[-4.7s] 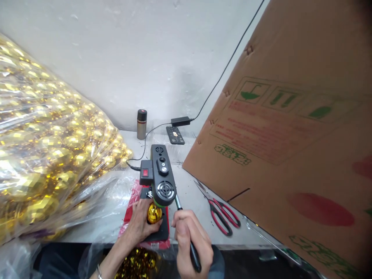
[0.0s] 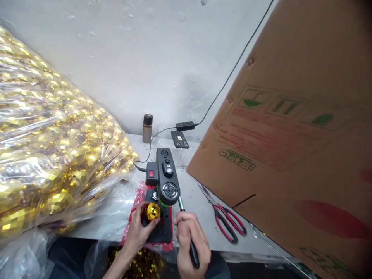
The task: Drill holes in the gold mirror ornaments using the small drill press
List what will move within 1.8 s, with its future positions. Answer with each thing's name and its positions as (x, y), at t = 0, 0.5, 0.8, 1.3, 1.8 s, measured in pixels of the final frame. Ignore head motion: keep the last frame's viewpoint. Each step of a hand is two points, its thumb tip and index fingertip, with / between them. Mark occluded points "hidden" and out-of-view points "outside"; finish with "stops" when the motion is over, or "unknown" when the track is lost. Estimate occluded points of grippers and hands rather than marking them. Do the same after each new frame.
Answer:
gold mirror ball ornament: (152, 212) (156, 217) (158, 215) stops
left hand: (155, 217)/(149, 204) (157, 225)/(157, 206) (162, 222)/(160, 207) stops
right hand: (182, 222)/(175, 239) (182, 225)/(176, 242) (183, 226)/(175, 240) (186, 229)/(173, 240) (186, 230)/(172, 241)

